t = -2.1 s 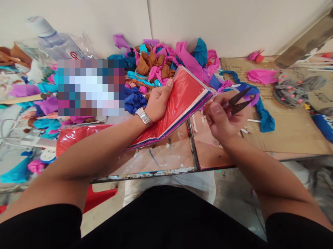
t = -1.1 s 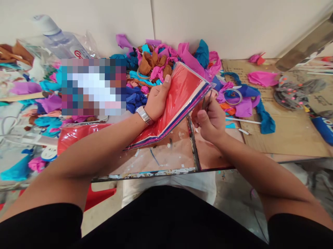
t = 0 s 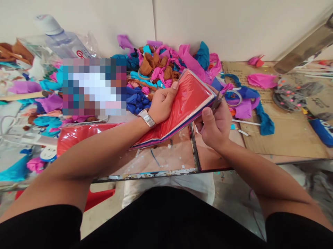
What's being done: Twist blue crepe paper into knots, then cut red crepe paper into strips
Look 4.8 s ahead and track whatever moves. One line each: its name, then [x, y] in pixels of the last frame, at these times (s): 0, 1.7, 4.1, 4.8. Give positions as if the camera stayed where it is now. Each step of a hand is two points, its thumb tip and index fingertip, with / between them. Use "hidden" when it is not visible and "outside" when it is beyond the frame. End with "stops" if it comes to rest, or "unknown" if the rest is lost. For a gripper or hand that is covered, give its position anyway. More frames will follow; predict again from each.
left hand: [182, 84]/[166, 103] [181, 84]/[165, 102] [172, 80]/[164, 100] [183, 87]/[174, 99]
right hand: [204, 113]/[201, 91] [206, 116]/[197, 106] unknown

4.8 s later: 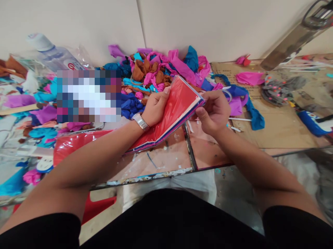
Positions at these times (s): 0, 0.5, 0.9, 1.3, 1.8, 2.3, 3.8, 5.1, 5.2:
plastic-wrapped crepe paper pack with red top sheet: [139, 137] [139, 135] [138, 135] [138, 135] [138, 136] [138, 136] [148, 149] [142, 171] [141, 172]
left hand: [172, 90]/[166, 102] [196, 114]/[201, 95] [193, 109]/[196, 99] [191, 111]/[179, 117] [186, 111]/[177, 119] [193, 119]/[174, 118] [197, 109]/[205, 98] [204, 164]/[219, 136] [204, 164]/[219, 136]
right hand: [197, 112]/[198, 104] [196, 111]/[202, 101] [199, 106]/[200, 105] [201, 105]/[199, 107] [200, 107]/[197, 109] [202, 106]/[196, 104] [188, 102]/[188, 98] [241, 131]/[275, 136] [239, 132]/[273, 139]

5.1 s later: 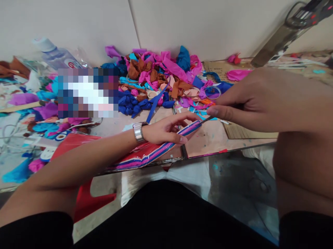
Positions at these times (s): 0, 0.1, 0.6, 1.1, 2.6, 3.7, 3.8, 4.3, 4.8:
plastic-wrapped crepe paper pack with red top sheet: [133, 152] [132, 153] [132, 153] [131, 152] [128, 150] [128, 143] stops
small thread snips: [212, 116] [210, 118] [213, 115] [209, 117] [202, 121] [213, 147] [212, 148] [207, 148] [203, 150]
left hand: [186, 145]/[201, 123] [186, 145]/[201, 123] [189, 141]/[203, 120] [190, 142]/[202, 123] [183, 153]/[201, 120] [168, 150]/[175, 132] [170, 151]/[175, 132] stops
right hand: [209, 111]/[239, 116] [207, 112]/[237, 119] [211, 103]/[240, 114] [210, 104]/[222, 118] [197, 110]/[213, 120] [212, 152]/[208, 144] [211, 154]/[208, 145] [204, 153]/[205, 148] [199, 154]/[202, 150]

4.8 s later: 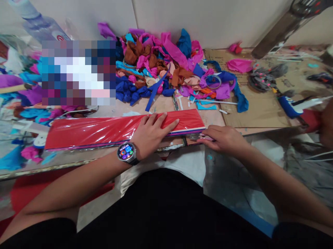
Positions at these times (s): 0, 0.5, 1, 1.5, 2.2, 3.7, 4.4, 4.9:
small thread snips: [203, 137] [202, 137] [197, 140] [188, 141] [186, 142] [198, 142] [187, 144] [187, 143]
left hand: [171, 140]/[177, 120] [138, 142]/[144, 123] [131, 142]/[135, 123] stops
right hand: [199, 141]/[202, 137] [198, 142]/[201, 137] [192, 146]/[196, 139] [185, 147]/[190, 140] [184, 145]/[189, 141] [194, 147]/[198, 141] [184, 149]/[188, 142] [183, 149]/[187, 142]

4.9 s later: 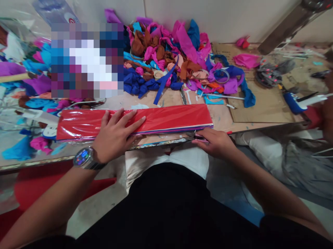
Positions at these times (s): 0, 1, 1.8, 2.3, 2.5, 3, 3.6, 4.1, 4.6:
small thread snips: [196, 136] [188, 137] [172, 137] [165, 137] [162, 137] [161, 138] [161, 138] [159, 140] [157, 140]
left hand: [140, 134]/[145, 118] [142, 134]/[146, 118] [143, 134]/[148, 117] [143, 134]/[148, 116] [144, 134]/[148, 117] [144, 135]/[148, 117] [144, 134]/[148, 117] [141, 135]/[147, 116] [119, 141]/[125, 120]
right hand: [193, 142]/[196, 135] [183, 142]/[186, 134] [170, 142]/[174, 136] [161, 142]/[167, 136] [159, 142]/[164, 136] [157, 143]/[162, 137] [157, 144]/[163, 136] [153, 145]/[162, 139] [152, 145]/[160, 139]

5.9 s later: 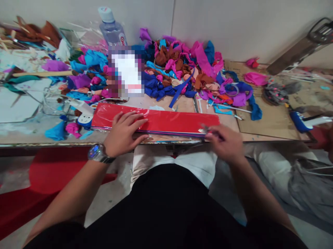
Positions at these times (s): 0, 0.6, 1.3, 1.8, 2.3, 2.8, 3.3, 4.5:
small thread snips: [211, 132] [223, 113] [227, 115] stops
left hand: [147, 135]/[148, 121] [183, 126]/[180, 126] [194, 128]/[191, 119] [199, 120]/[198, 119] [201, 136]/[202, 118] [201, 142]/[207, 119] [201, 141]/[207, 118] [204, 138]/[204, 118]
right hand: [205, 134]/[206, 130] [227, 115]/[228, 110] [221, 126]/[218, 124] [230, 124]/[229, 123] [232, 132]/[227, 128] [223, 119]/[221, 119] [228, 125]/[228, 126] [217, 133]/[215, 132]

